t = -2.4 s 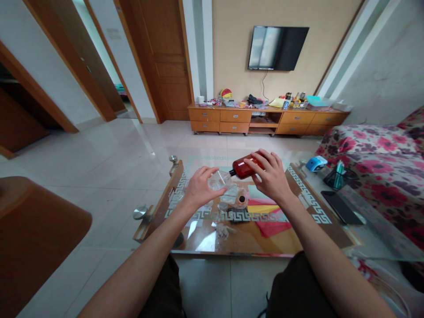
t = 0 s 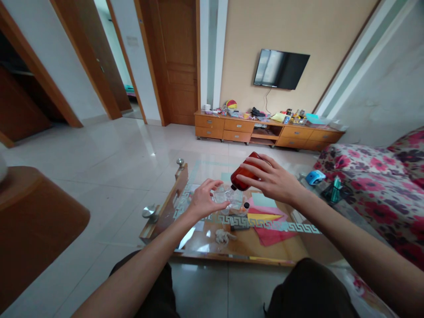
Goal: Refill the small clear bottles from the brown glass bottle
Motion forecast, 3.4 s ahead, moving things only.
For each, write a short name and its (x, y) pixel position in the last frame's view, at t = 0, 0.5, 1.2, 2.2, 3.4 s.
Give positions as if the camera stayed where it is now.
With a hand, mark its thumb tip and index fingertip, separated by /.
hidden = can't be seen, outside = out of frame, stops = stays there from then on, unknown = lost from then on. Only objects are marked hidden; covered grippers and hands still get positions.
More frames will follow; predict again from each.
brown glass bottle: (246, 174) (243, 170) (255, 174) (279, 184) (279, 184)
small clear bottle: (222, 195) (223, 195) (226, 196) (255, 179) (242, 184)
small clear bottle: (236, 200) (236, 200) (236, 200) (236, 200) (251, 184)
left hand: (229, 202)/(225, 184) (230, 205)/(227, 185) (232, 204)/(229, 185) (258, 185)/(249, 170) (244, 190)/(239, 176)
right hand: (257, 182)/(238, 179) (250, 180)/(231, 181) (262, 182)/(255, 161) (279, 183)/(283, 165) (252, 182)/(255, 176)

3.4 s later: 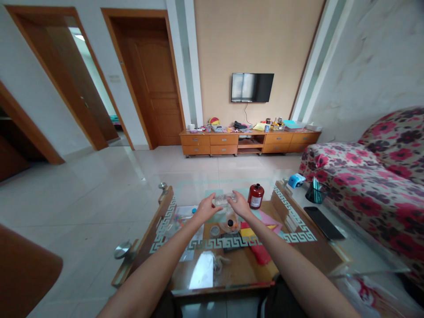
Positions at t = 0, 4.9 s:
right hand: (229, 198)/(234, 191) (214, 217)/(208, 216)

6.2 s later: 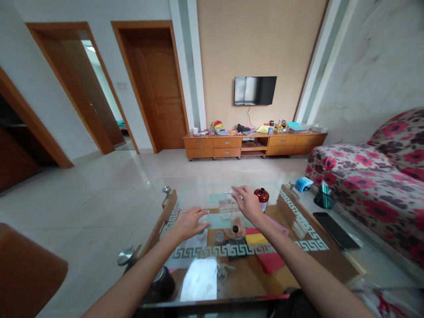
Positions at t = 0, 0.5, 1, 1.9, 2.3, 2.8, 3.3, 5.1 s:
black bottle cap: (235, 229) (235, 229) (235, 229) (234, 225) (252, 187) (262, 189) stops
white pump top: (234, 193) (245, 188) (242, 193) (239, 199) stops
white pump top: (202, 218) (206, 212) (210, 195) (225, 200) stops
left hand: (207, 222)/(208, 213) (206, 220)/(208, 217) (214, 198)/(213, 195) (205, 201)/(205, 198) (195, 218)/(190, 208) (192, 220)/(189, 208) (191, 221)/(188, 212) (200, 180)/(205, 176)
right hand: (234, 195)/(232, 188) (247, 189)/(243, 181) (242, 203)/(236, 191) (235, 230)/(232, 226) (253, 192)/(250, 186) (261, 192)/(260, 188) (247, 239)/(240, 226) unknown

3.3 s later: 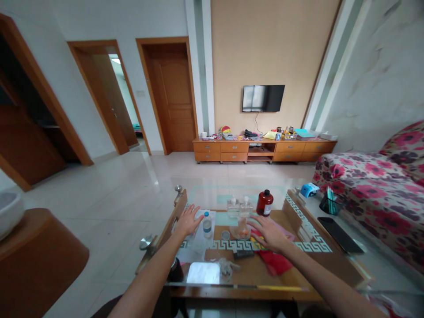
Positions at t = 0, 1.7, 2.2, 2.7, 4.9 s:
left hand: (203, 217)/(200, 209) (210, 181)/(215, 178) (207, 174)/(208, 173) (219, 187)/(225, 185) unknown

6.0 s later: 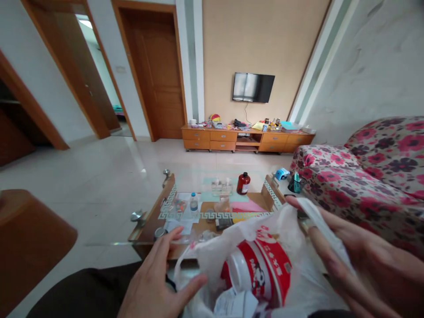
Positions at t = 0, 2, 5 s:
white plastic bag with trash: (255, 269) (205, 248) hidden
left hand: (193, 269)/(184, 234) (178, 244)/(173, 240) unknown
right hand: (339, 243)/(299, 224) (228, 243)/(229, 228) (188, 171)/(195, 166)

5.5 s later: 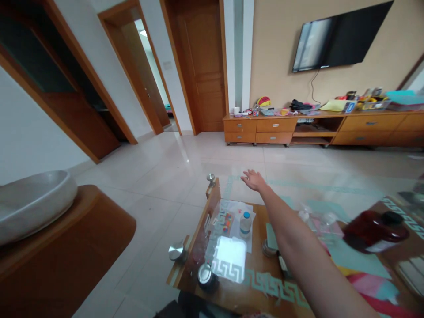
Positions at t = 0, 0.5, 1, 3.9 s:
right hand: (241, 177)/(244, 172) (232, 233)/(226, 218) outside unknown

